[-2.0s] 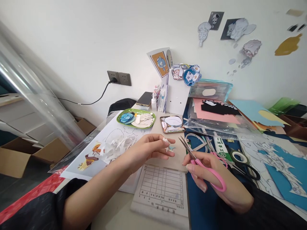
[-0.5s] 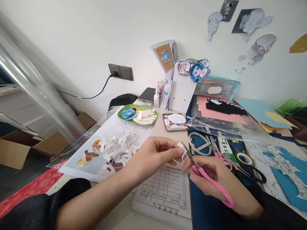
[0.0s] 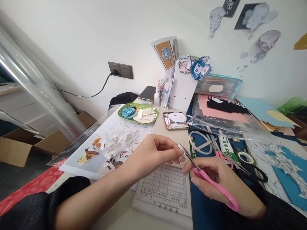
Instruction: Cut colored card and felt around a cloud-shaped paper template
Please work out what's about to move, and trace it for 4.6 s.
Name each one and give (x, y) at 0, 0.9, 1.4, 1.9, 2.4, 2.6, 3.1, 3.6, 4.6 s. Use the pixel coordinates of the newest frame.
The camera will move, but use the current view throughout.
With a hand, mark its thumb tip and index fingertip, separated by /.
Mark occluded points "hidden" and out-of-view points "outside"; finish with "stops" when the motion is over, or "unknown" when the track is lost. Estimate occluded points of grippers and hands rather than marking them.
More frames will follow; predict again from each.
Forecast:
small red and white paper cutout: (181, 150) (180, 152) (179, 152) (180, 150) (182, 143) (181, 143) (179, 149) (177, 148) (181, 146)
left hand: (186, 151)/(184, 158) (185, 156)/(183, 163) (183, 156)/(183, 162) (185, 152)/(181, 154) (186, 145)/(183, 150) (184, 147)/(182, 149) (183, 155)/(182, 158) (183, 159)/(182, 161) (187, 145)/(185, 151)
right hand: (191, 184)/(183, 179) (190, 184)/(182, 181) (193, 187)/(182, 183) (190, 180)/(183, 178) (187, 177)/(185, 175) (189, 178)/(187, 176) (190, 187)/(186, 184) (190, 190)/(185, 185) (186, 177)/(185, 176)

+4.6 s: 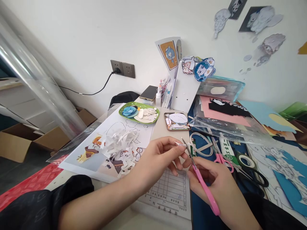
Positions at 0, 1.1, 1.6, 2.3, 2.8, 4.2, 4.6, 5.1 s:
pink-handled scissors: (198, 173) (202, 179) (202, 180) (196, 172) (198, 166) (207, 158) (203, 167) (197, 173)
small red and white paper cutout: (183, 147) (180, 151) (179, 150) (175, 145) (170, 138) (186, 159) (184, 147) (181, 147)
left hand: (189, 147)/(187, 153) (188, 155)/(182, 163) (185, 156)/(180, 164) (180, 150)/(176, 156) (176, 136)/(172, 141) (191, 159)/(189, 164) (188, 148)/(183, 153) (186, 148)/(182, 153)
right hand: (187, 179)/(185, 178) (190, 193)/(184, 186) (190, 189)/(185, 188) (185, 181)/(183, 180) (184, 166)/(186, 171) (190, 156)/(193, 155) (186, 164)/(190, 166) (181, 177)/(182, 174)

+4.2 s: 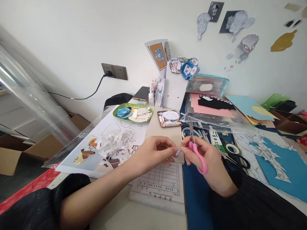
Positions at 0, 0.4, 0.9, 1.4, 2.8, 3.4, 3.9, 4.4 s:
pink-handled scissors: (195, 148) (187, 153) (177, 156) (178, 157) (185, 153) (252, 168) (246, 159) (208, 142)
small red and white paper cutout: (178, 152) (175, 141) (172, 141) (171, 141) (168, 144) (164, 143) (161, 145) (161, 145)
left hand: (181, 150)/(180, 155) (177, 141)/(174, 146) (176, 141)/(173, 146) (175, 143)/(173, 147) (170, 143)/(169, 147) (162, 131)/(161, 136) (160, 110)/(158, 109) (161, 111)/(159, 109)
right hand: (180, 148)/(183, 147) (177, 155)/(181, 157) (173, 167)/(174, 165) (175, 171)/(174, 167) (177, 159)/(178, 163) (185, 147)/(185, 151) (184, 148)/(185, 151) (181, 149)/(183, 152)

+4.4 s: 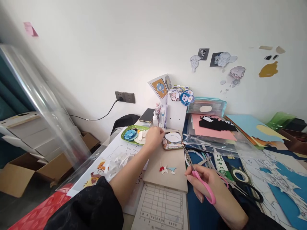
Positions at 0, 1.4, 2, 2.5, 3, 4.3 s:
pink-handled scissors: (197, 175) (205, 181) (202, 182) stops
small white paper template: hidden hidden (292, 186) (289, 183) outside (195, 159)
left hand: (165, 132)/(164, 130) (184, 117)/(184, 115) (183, 116)/(184, 114) (183, 117)/(185, 116) (181, 113)/(181, 111) (192, 148)/(187, 154)
right hand: (184, 175)/(187, 179) (213, 184)/(212, 177) (288, 186)/(287, 180) (290, 188)/(288, 180) (305, 185)/(305, 181) (198, 159)/(196, 161)

